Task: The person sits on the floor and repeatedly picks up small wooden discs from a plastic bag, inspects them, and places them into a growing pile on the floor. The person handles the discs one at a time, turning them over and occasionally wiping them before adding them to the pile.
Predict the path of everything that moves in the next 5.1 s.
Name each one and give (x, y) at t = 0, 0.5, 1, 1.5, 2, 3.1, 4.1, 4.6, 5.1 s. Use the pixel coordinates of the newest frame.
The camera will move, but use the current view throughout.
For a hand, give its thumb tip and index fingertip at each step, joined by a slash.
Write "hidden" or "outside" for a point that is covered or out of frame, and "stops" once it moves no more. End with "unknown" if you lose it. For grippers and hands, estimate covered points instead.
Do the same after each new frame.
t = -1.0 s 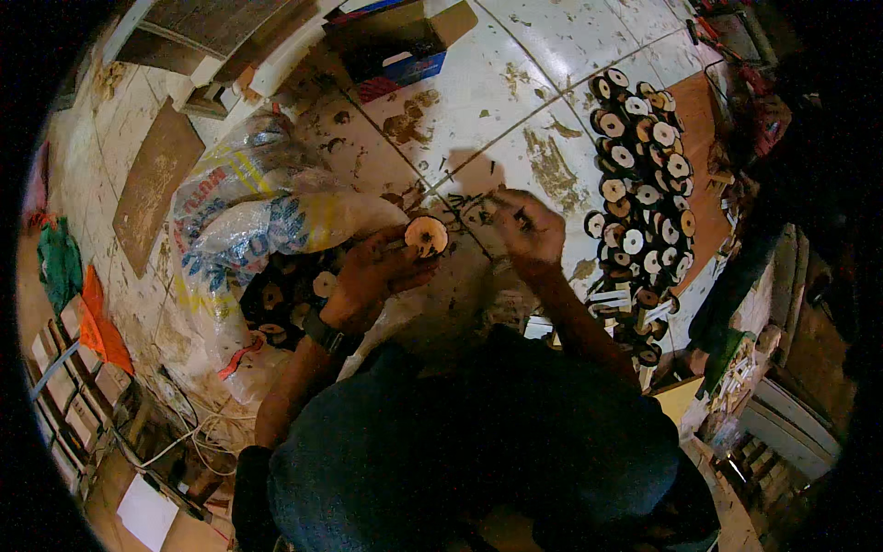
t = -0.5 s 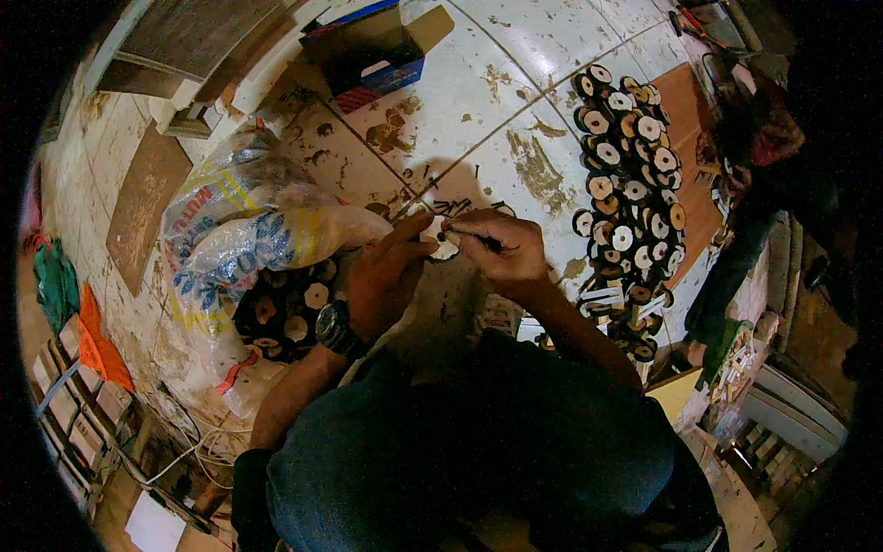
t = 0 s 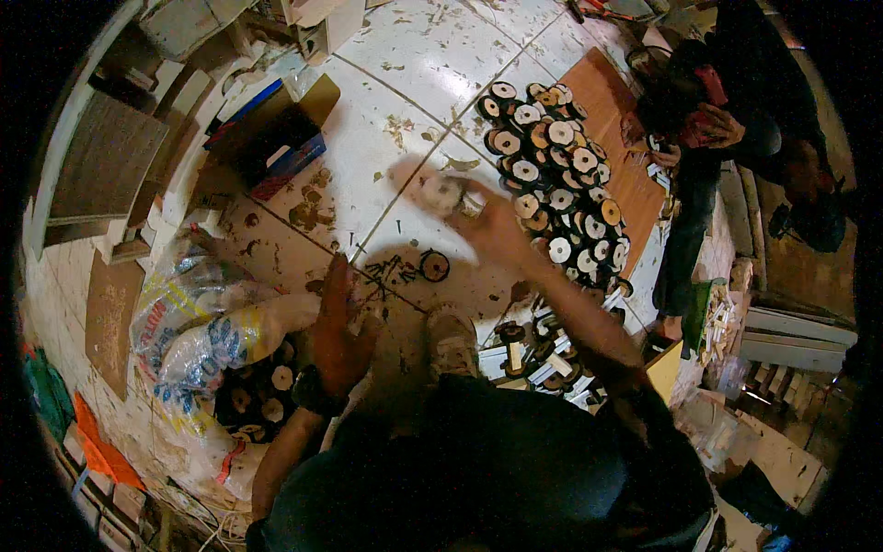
wooden disc with black rim: (443, 195) (558, 94) hidden hidden hidden hidden hidden hidden hidden
brown wooden disc with black rim: (435, 266) (435, 266) (422, 298) (377, 305) (384, 305) hidden hidden hidden hidden
wooden disc with black rim: hidden hidden hidden hidden hidden hidden (333, 335) (371, 309) hidden
left hand: (371, 312)/(354, 268) (330, 380)/(329, 370) (391, 326)/(402, 313) (361, 295)/(386, 288) (365, 294)/(386, 281) (294, 371)/(279, 359) (295, 326)/(330, 305) (352, 311)/(353, 285) (280, 371)/(268, 361)
right hand: (452, 217)/(455, 182) (546, 103)/(554, 89) (427, 303)/(432, 270) (431, 260)/(430, 250) (396, 312)/(394, 302) (443, 172)/(435, 162) (357, 336)/(345, 326) (384, 296)/(380, 274) (560, 111)/(568, 101)

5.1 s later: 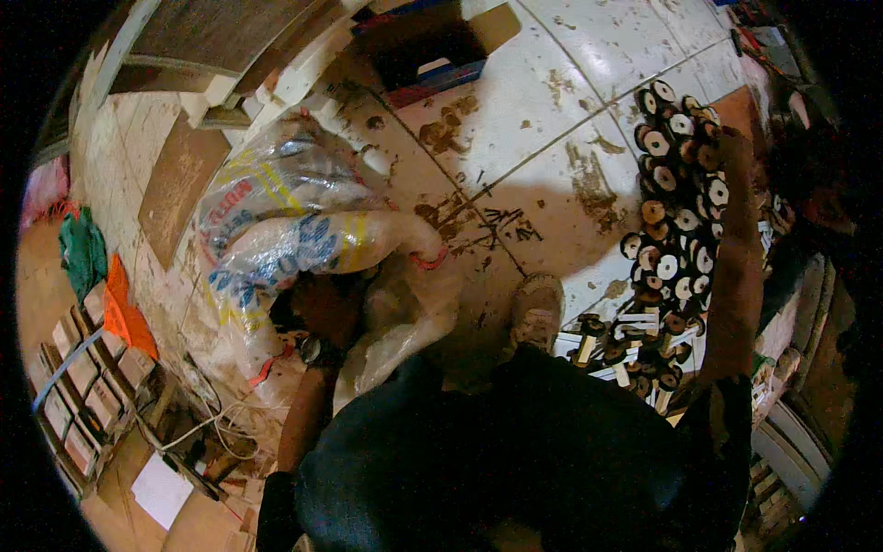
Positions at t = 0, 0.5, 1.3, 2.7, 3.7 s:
small stack of black-rimmed wooden discs: hidden hidden (445, 273) (495, 272) (510, 250)
left hand: (355, 285)/(344, 271) (356, 280)/(344, 264) (418, 279)/(424, 262) (492, 282)/(503, 251) (499, 267)/(508, 243)
right hand: (705, 134)/(714, 127) (525, 191)/(522, 171) (536, 209)/(532, 191) (541, 231)/(541, 218) (545, 230)/(543, 223)

